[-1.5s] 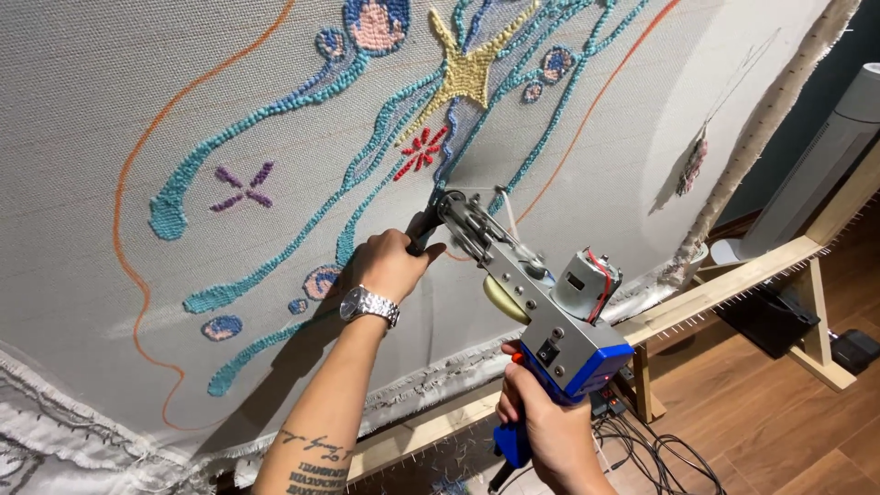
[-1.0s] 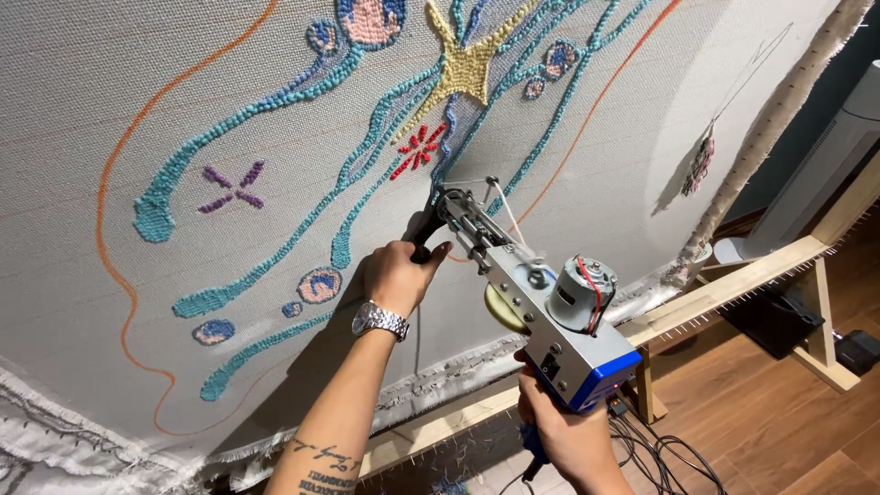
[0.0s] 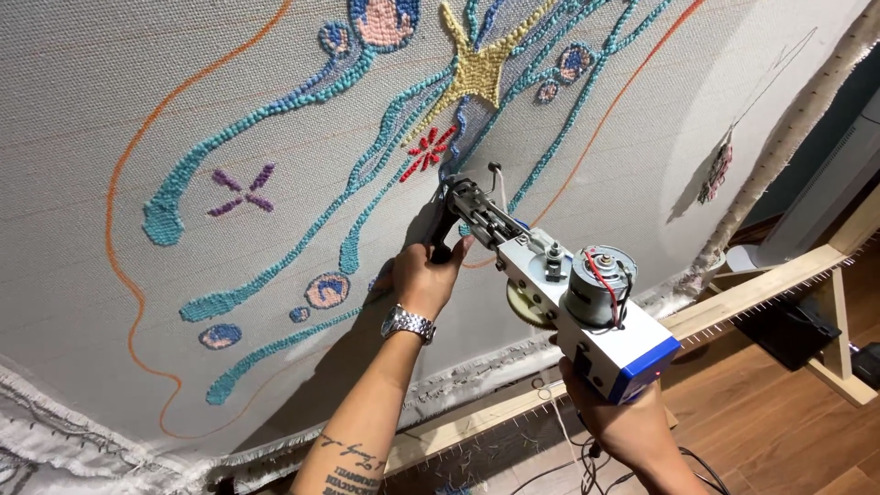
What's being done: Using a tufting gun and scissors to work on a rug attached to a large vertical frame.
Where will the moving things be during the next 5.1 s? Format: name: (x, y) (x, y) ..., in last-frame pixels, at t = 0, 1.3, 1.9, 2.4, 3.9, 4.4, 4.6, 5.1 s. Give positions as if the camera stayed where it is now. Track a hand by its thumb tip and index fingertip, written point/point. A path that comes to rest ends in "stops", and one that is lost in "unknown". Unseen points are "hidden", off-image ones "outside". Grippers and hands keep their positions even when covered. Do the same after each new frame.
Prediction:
silver and blue tufting gun: (567, 309) (620, 295) (730, 322) (768, 323) (736, 340) (722, 337) (716, 339) (705, 346)
left hand: (472, 239)/(444, 273) (497, 257)/(502, 249) (585, 303)/(591, 304) (595, 300)/(596, 297) (463, 251)/(458, 246) (450, 231)/(451, 225) (449, 240)/(448, 236) (445, 232)/(446, 227)
right hand: (573, 374)/(570, 354) (620, 384)/(623, 361) (733, 419)/(725, 394) (747, 424)/(750, 436) (725, 429)/(721, 421) (714, 430)/(713, 417) (711, 432)/(709, 425) (702, 436)/(701, 425)

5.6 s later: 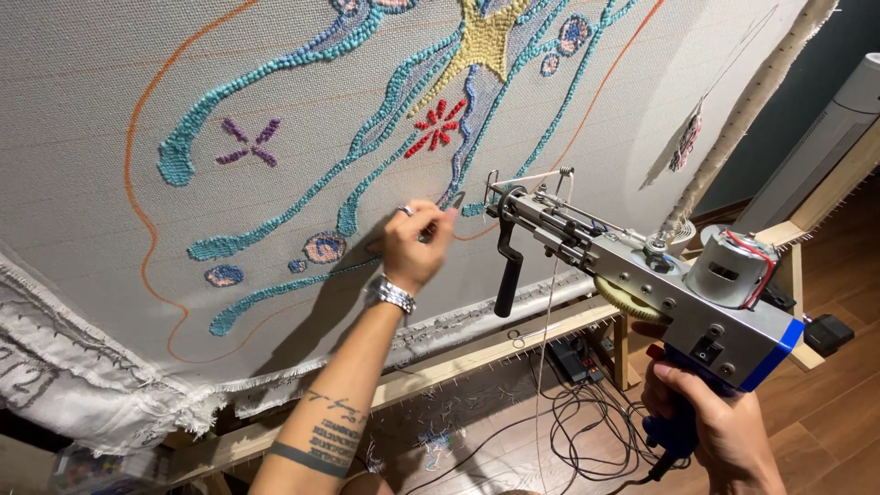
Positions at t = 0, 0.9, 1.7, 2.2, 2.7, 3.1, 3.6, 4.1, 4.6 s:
silver and blue tufting gun: (674, 293) (647, 273) (585, 260) (550, 258) (556, 250) (565, 249) (573, 238) (597, 237) (672, 247)
left hand: (455, 214)/(451, 226) (532, 250)/(535, 256) (509, 245)/(506, 251) (482, 223)/(478, 226) (484, 216)/(481, 219) (489, 204)/(483, 209) (490, 201)/(487, 198) (498, 202)/(501, 206) (542, 241)/(552, 238)
right hand: (662, 372)/(660, 359) (644, 352)/(640, 342) (580, 328)/(583, 314) (542, 326)/(546, 311) (545, 316)/(544, 319) (560, 334)/(594, 305) (562, 301)/(558, 279) (593, 315)/(607, 289) (674, 332)/(670, 320)

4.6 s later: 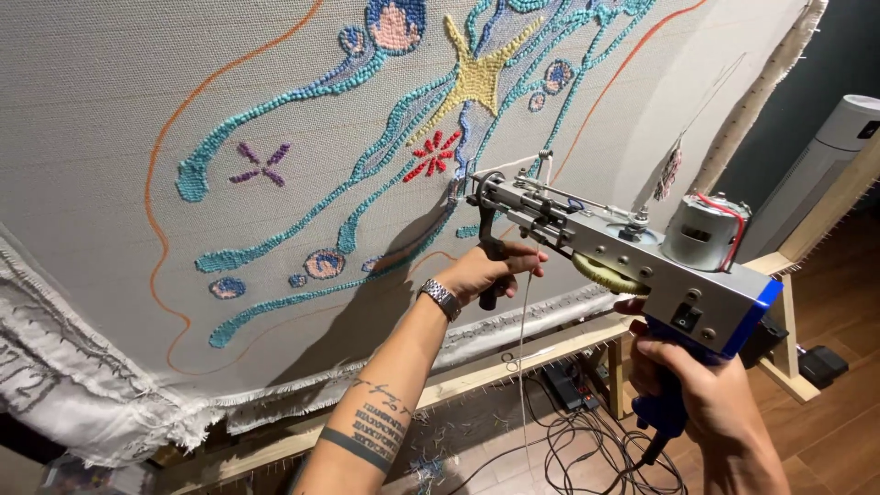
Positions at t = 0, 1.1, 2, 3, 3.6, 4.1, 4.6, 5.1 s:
silver and blue tufting gun: (649, 272) (675, 286) (646, 290) (646, 301) (652, 303) (656, 306) (670, 299) (653, 283)
left hand: (533, 264)/(543, 262) (450, 213)/(450, 210) (531, 277)/(542, 279) (525, 301)/(536, 289) (528, 295)/(539, 297) (528, 295)/(540, 299) (530, 299)/(541, 297) (537, 277)/(542, 280)
right hand: (651, 350)/(649, 339) (668, 362)/(667, 353) (652, 366)/(651, 356) (656, 376)/(639, 357) (661, 382)/(645, 360) (660, 381)/(657, 363) (664, 378)/(666, 368) (656, 361)/(643, 347)

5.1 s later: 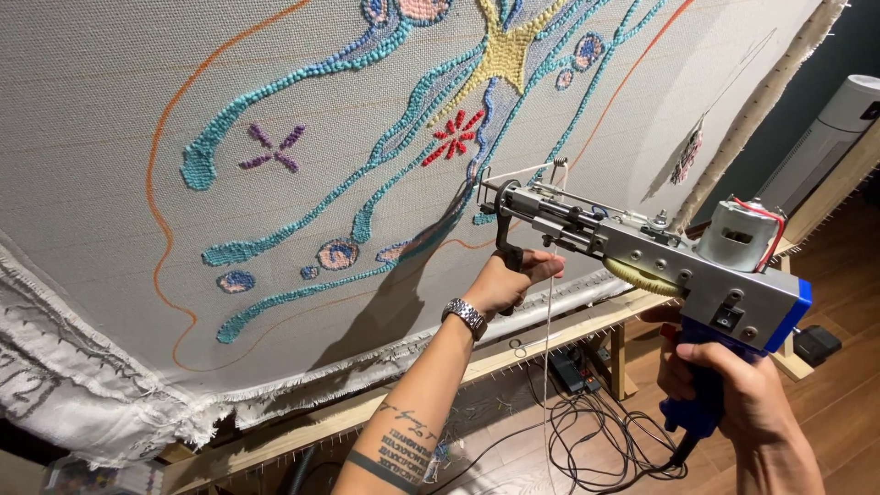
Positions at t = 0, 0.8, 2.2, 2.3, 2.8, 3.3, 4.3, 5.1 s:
silver and blue tufting gun: (683, 269) (587, 253) (596, 242) (600, 241) (608, 236) (674, 254) (690, 263) (654, 252)
left hand: (557, 264)/(560, 266) (524, 239)/(517, 234) (516, 211)/(512, 208) (516, 211)/(512, 208) (519, 203)/(510, 199) (552, 237)/(563, 232) (569, 263)/(576, 267) (553, 255)/(557, 261)
right hand: (687, 351)/(671, 337) (607, 329)/(609, 312) (589, 317)/(589, 311) (592, 316)/(590, 307) (600, 313)/(598, 306) (688, 339)/(675, 329) (700, 351)/(694, 339) (662, 335)/(668, 328)

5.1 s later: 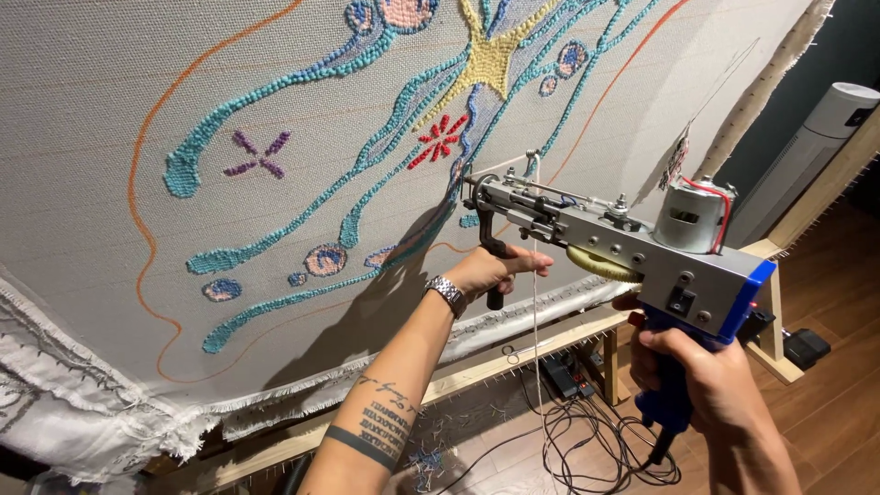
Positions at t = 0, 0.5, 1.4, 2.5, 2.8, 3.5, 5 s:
silver and blue tufting gun: (642, 257) (543, 274) (557, 268) (590, 262) (638, 275) (711, 285) (587, 250)
left hand: (541, 260)/(546, 266) (484, 236)/(476, 238) (473, 216)/(455, 222) (492, 212)/(483, 222) (529, 239)/(523, 250) (577, 276)/(574, 278) (505, 230)/(498, 230)
right hand: (651, 342)/(658, 334) (535, 353)/(543, 344) (542, 330)/(538, 311) (575, 337)/(569, 327) (632, 357)/(625, 352) (710, 375)/(704, 352) (581, 324)/(578, 323)

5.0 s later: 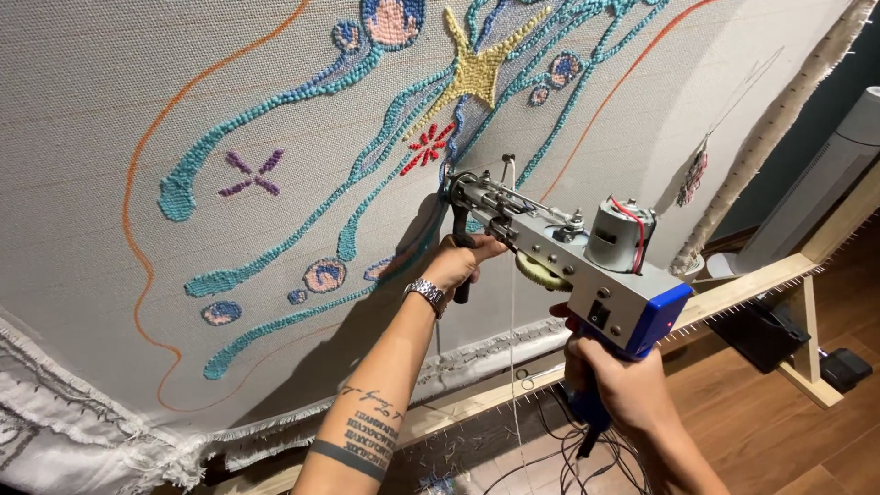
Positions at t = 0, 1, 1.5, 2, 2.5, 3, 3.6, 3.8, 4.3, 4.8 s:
silver and blue tufting gun: (584, 268) (589, 269) (593, 272) (607, 271) (611, 271) (612, 262) (605, 237) (594, 229) (613, 241) (609, 255)
left hand: (502, 249)/(496, 248) (505, 233)/(503, 237) (504, 236)/(498, 247) (514, 228)/(506, 245) (514, 229)/(513, 235) (508, 223)/(509, 221) (532, 200)/(523, 211) (522, 204)/(518, 207) (518, 210)/(520, 225) (499, 216)/(503, 227)
right hand: (578, 346)/(576, 345) (580, 348)/(573, 341) (567, 353)/(551, 331) (578, 349)/(576, 354) (583, 350)/(571, 327) (599, 348)/(599, 339) (653, 312)/(641, 276) (656, 304)/(637, 284) (644, 330)/(648, 288) (598, 342)/(586, 346)

